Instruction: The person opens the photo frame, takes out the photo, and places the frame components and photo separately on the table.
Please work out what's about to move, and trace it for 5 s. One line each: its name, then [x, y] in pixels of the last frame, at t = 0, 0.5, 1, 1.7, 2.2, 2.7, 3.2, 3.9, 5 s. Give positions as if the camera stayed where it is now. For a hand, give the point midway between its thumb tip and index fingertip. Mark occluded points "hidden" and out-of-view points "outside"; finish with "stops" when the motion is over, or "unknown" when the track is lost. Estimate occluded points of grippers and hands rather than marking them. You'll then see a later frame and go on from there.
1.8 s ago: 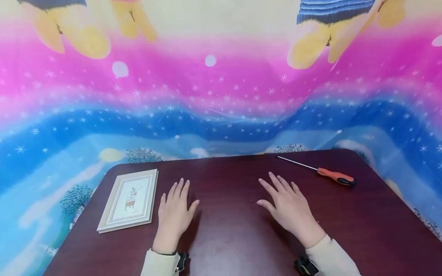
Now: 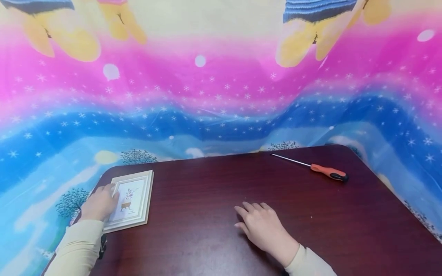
cream photo frame: [126, 201] [127, 201] [133, 200] [141, 200] [154, 196] [168, 192] [179, 190] [195, 188] [210, 187]
left hand: [116, 190] [109, 196] unknown

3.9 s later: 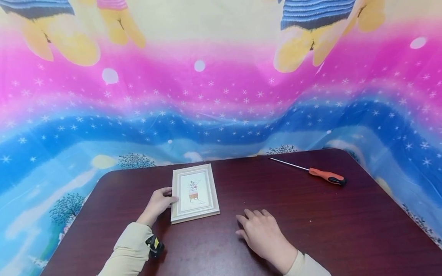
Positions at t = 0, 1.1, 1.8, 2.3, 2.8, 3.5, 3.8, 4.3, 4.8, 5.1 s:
cream photo frame: [194, 192] [209, 191] [218, 191] [218, 191] [218, 190] [218, 188] [219, 186] [217, 182] [214, 179] [214, 177]
left hand: [175, 194] [191, 192] [200, 192] [200, 192] [199, 193] [199, 186] [201, 180] [203, 170] [205, 163] [208, 160]
right hand: [239, 224] [239, 225] [240, 225] [242, 222] [260, 214] [263, 215] stops

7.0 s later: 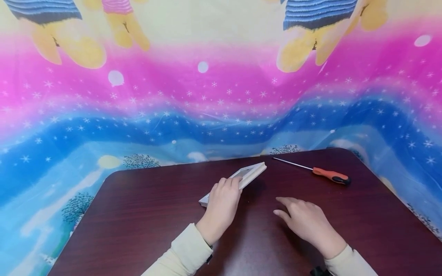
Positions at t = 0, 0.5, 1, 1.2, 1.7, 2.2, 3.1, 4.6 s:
cream photo frame: [233, 183] [234, 187] [235, 190] [234, 191] [233, 192] [232, 192] stops
left hand: [243, 185] [245, 193] [243, 202] [242, 205] [239, 209] [235, 209] [237, 203] [215, 195]

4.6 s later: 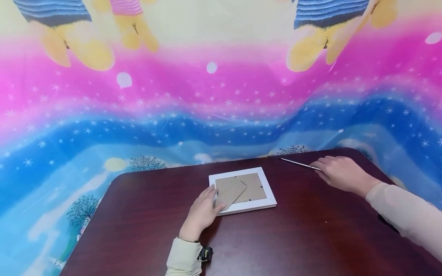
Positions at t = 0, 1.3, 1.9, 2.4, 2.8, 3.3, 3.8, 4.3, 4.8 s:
orange-handled screwdriver: [318, 169] [323, 170] [324, 167] [320, 169] [314, 171] [296, 173] [278, 178] [268, 181] [260, 180]
right hand: [315, 168] [329, 174] [329, 171] [326, 171] [319, 173] [301, 174] [282, 179] [273, 181] [266, 180]

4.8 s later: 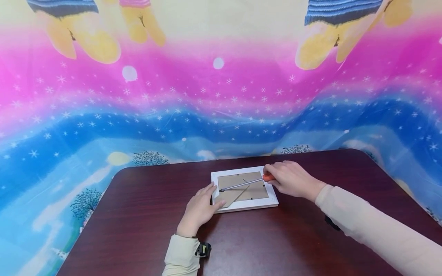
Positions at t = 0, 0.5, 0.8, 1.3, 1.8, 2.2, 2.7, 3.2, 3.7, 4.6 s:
orange-handled screwdriver: [264, 179] [262, 174] [261, 172] [250, 168] [241, 167] [255, 169] [252, 169] [242, 167] [225, 170] [227, 167]
right hand: [270, 179] [268, 174] [268, 172] [257, 164] [249, 165] [264, 169] [259, 169] [249, 168] [227, 170] [230, 167]

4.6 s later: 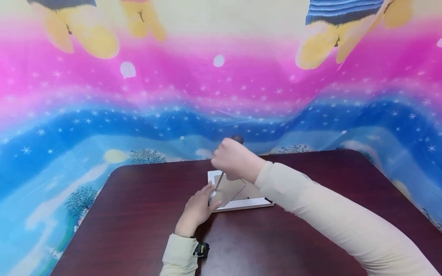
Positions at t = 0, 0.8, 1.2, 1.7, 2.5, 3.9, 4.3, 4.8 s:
orange-handled screwdriver: [226, 166] [258, 175] [270, 178] [284, 176] stops
left hand: [220, 194] [221, 194] [220, 194] [220, 194] [226, 200] [216, 195] [218, 200] [224, 205]
right hand: [229, 166] [266, 175] [277, 179] [287, 177] [291, 175] stops

